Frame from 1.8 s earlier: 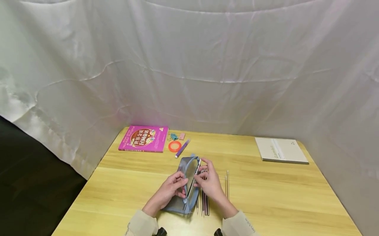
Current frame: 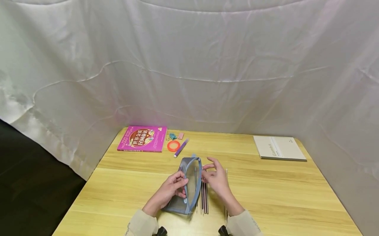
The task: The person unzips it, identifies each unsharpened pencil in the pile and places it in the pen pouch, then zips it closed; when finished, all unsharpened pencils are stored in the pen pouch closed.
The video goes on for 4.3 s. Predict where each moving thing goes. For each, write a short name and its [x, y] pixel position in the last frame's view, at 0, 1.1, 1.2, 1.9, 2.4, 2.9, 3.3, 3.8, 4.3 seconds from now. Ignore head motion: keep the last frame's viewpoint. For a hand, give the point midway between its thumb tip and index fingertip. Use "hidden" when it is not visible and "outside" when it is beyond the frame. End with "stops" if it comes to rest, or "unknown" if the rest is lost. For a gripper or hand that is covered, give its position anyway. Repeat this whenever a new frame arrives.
dark striped unsharpened pencil: [207, 191] [207, 190] [207, 190] [208, 191] [209, 191] [210, 191] [209, 187] [204, 182] [198, 180]
right hand: [206, 164] [207, 177] [207, 177] [209, 177] [209, 176] [211, 175] [210, 172] [209, 165] [204, 165]

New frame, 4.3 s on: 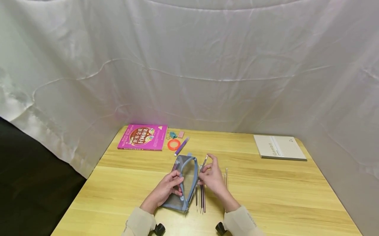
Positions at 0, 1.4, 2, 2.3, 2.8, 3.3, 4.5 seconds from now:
dark striped unsharpened pencil: [198, 179] [188, 181] [187, 183] [185, 182] hidden hidden hidden
right hand: [205, 164] [193, 169] [194, 170] [196, 170] [206, 170] [204, 174] [207, 175]

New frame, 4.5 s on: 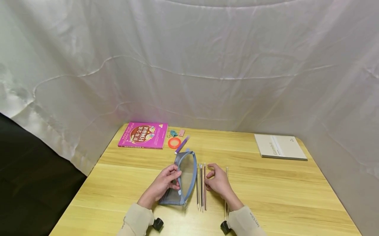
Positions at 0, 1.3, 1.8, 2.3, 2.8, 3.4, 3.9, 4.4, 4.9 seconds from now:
red striped unsharpened pencil: [205, 187] [205, 188] [206, 188] [205, 184] [203, 175] [201, 172] [197, 174] [194, 176] [192, 178]
right hand: [207, 174] [207, 173] [206, 173] [207, 168] [211, 161] [210, 159] [204, 161] [201, 164] [198, 165]

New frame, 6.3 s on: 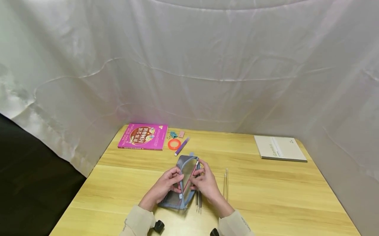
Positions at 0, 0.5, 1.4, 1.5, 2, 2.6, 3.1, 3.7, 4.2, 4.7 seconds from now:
blue-gray mesh zipper pen pouch: [181, 182] [182, 183] [183, 182] [183, 181] [183, 182] [183, 184] [184, 184] [185, 183] [187, 178] [187, 175]
left hand: [184, 176] [184, 176] [184, 175] [184, 174] [185, 177] [182, 189] [178, 205] [183, 205] [181, 200] [179, 197]
right hand: [195, 168] [196, 169] [201, 173] [200, 175] [197, 175] [197, 175] [197, 174] [198, 173] [200, 173] [197, 177]

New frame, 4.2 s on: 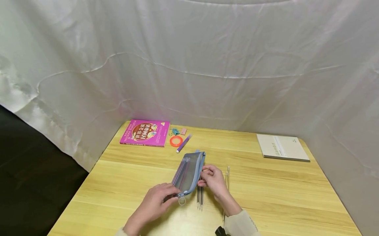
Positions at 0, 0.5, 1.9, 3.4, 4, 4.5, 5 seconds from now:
left hand: [182, 198] [181, 195] [184, 194] [184, 193] [182, 193] [177, 194] [168, 191]
right hand: [201, 171] [199, 175] [186, 195] [191, 187] [191, 187] [201, 180] [210, 173]

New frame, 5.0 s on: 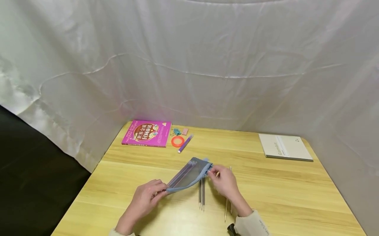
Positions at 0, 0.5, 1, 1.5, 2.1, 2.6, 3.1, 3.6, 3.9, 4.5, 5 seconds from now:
blue-gray mesh zipper pen pouch: [188, 176] [185, 174] [184, 174] [178, 174] [173, 172] [170, 172] [166, 172] stops
left hand: [169, 192] [159, 187] [156, 186] [154, 179] [147, 171] [144, 168] [142, 169] [141, 170] [141, 172] stops
right hand: [212, 173] [217, 168] [213, 167] [210, 169] [202, 173] [196, 177] [192, 183] [190, 186] stops

